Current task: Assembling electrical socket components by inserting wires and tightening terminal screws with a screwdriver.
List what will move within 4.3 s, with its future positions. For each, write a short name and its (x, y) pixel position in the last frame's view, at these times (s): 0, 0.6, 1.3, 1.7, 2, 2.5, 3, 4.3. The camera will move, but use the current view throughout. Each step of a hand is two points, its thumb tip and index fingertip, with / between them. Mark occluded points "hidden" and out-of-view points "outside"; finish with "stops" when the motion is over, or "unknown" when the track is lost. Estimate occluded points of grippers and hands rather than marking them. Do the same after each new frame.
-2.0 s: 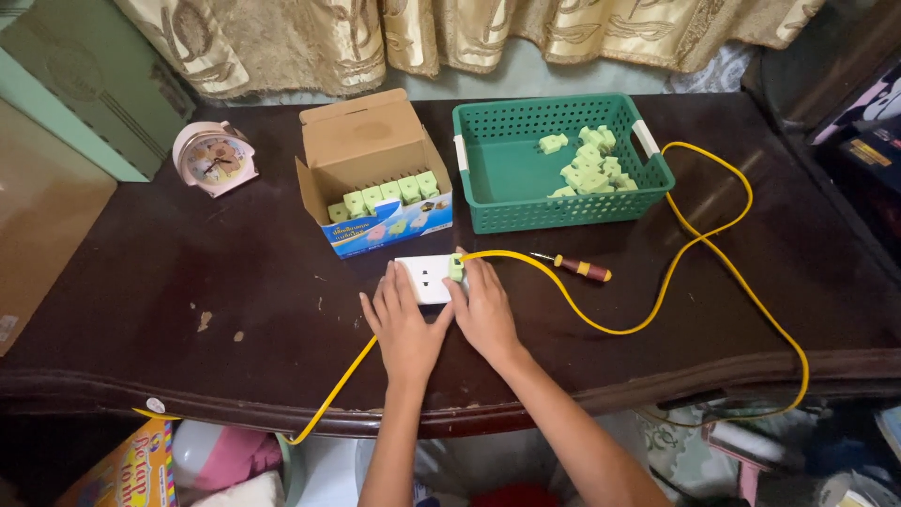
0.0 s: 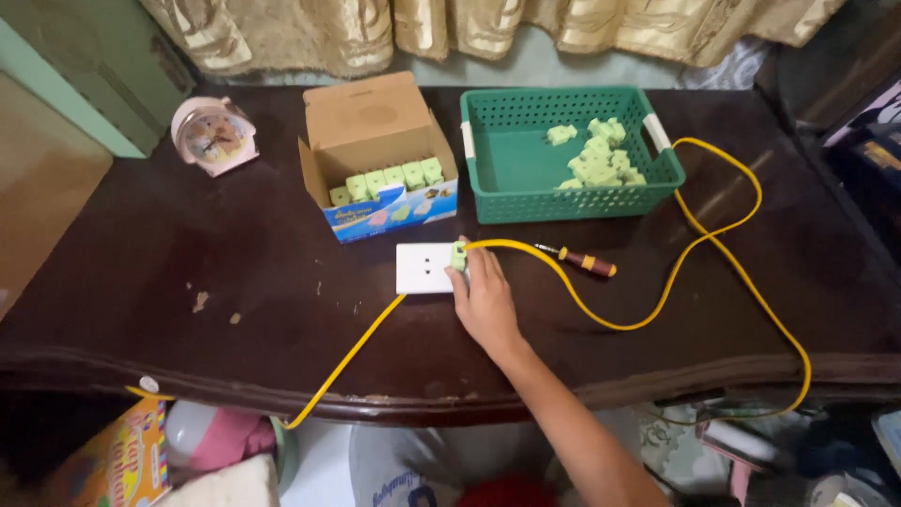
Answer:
left hand: (735, 479)/(567, 305) (459, 322)/(425, 276) (468, 298)/(425, 265) (469, 302)/(425, 265) (466, 302)/(426, 265) (457, 294)/(415, 252) (454, 304)/(414, 270) (451, 293)/(403, 260)

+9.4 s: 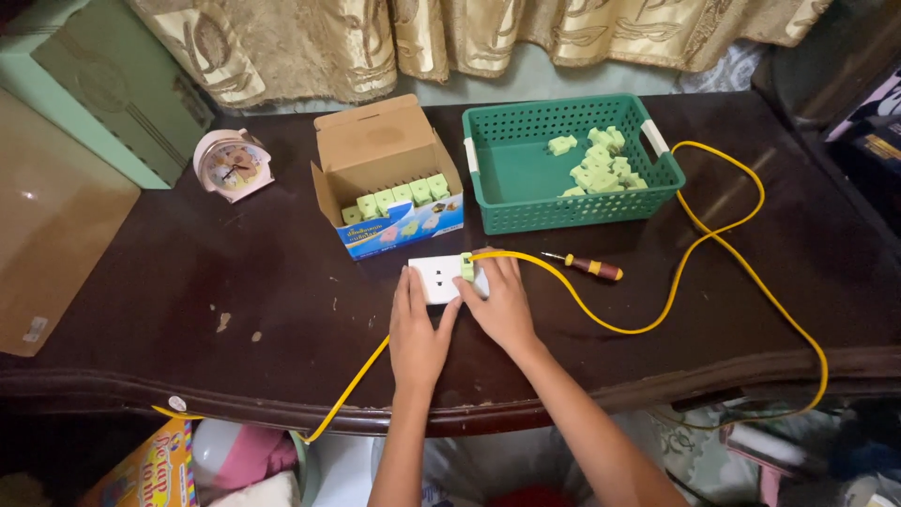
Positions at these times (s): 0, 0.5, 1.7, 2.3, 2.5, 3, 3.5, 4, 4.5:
light green electrical plug: (466, 266) (467, 266) (468, 266) (467, 266) (467, 266) (467, 266) (480, 259) (497, 292) (537, 308)
long yellow cable: (710, 234) (710, 234) (710, 234) (710, 234) (710, 234) (710, 234) (714, 239) (726, 243) (744, 253)
left hand: (459, 300)/(411, 269) (459, 300)/(412, 268) (473, 297)/(419, 260) (472, 296)/(418, 259) (471, 297)/(417, 259) (470, 297)/(417, 258) (476, 298)/(419, 258) (504, 311)/(492, 273) (552, 328)/(536, 304)
right hand: (458, 283)/(471, 264) (461, 285)/(471, 265) (460, 282)/(468, 252) (461, 281)/(466, 257) (461, 280)/(466, 258) (460, 279)/(467, 261) (471, 272)/(483, 253) (497, 302)/(505, 289) (598, 278)/(612, 259)

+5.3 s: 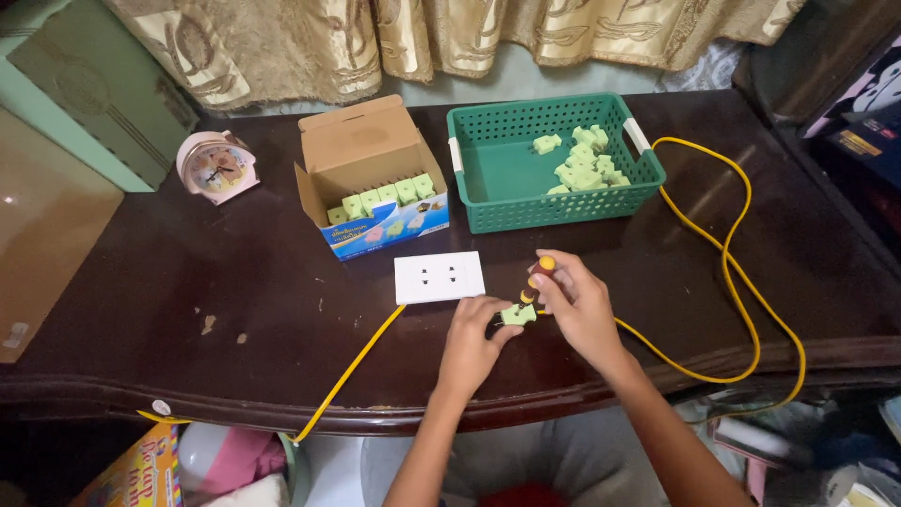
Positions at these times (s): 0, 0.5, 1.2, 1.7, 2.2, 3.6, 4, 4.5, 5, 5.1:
maroon and yellow screwdriver: (536, 282) (520, 290) (523, 284) (520, 287) (522, 286) (519, 284) (518, 284) (520, 285) (525, 283) (529, 276)
right hand: (538, 278)/(537, 252) (526, 280)/(504, 253) (535, 266)/(514, 251) (525, 275)/(522, 267) (520, 278)/(523, 263) (530, 266)/(512, 246) (528, 268)/(512, 259) (527, 268)/(512, 260) (526, 270)/(522, 258) (533, 263)/(526, 252)

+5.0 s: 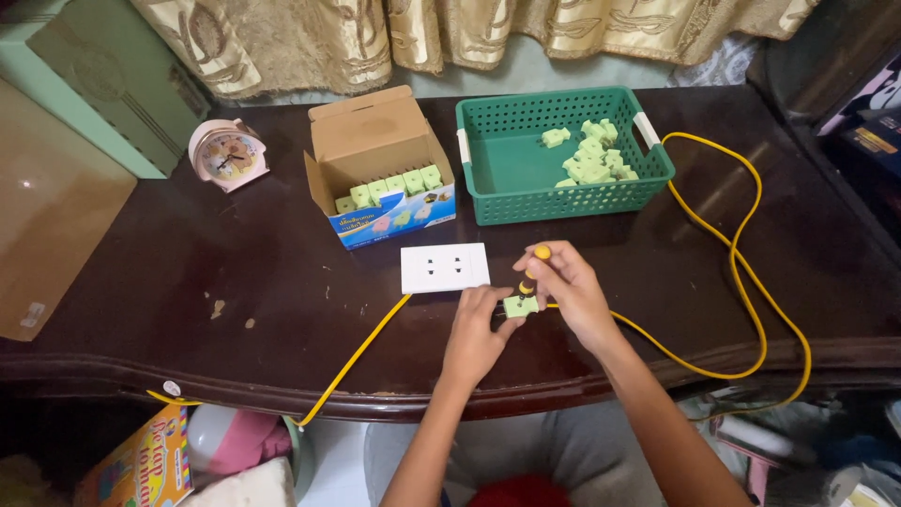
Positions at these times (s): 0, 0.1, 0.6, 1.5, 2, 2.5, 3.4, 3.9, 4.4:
light green electrical plug: (521, 306) (520, 305) (524, 330) (525, 328) (524, 332) (515, 320) stops
maroon and yellow screwdriver: (532, 275) (536, 267) (546, 264) (566, 260) (584, 269) stops
left hand: (520, 323)/(511, 295) (520, 323)/(510, 293) (524, 347)/(501, 290) (556, 335)/(517, 292) (535, 353)/(517, 314) (523, 336)/(509, 315) (528, 349)/(510, 289) (511, 321)/(503, 292) (506, 304)/(504, 298)
right hand: (533, 261)/(529, 250) (540, 255)/(534, 244) (554, 248)/(546, 242) (576, 253)/(574, 246) (592, 281)/(598, 265) (546, 325)/(546, 317) (542, 317)/(543, 315) (552, 304)/(549, 303) (547, 303)/(543, 301)

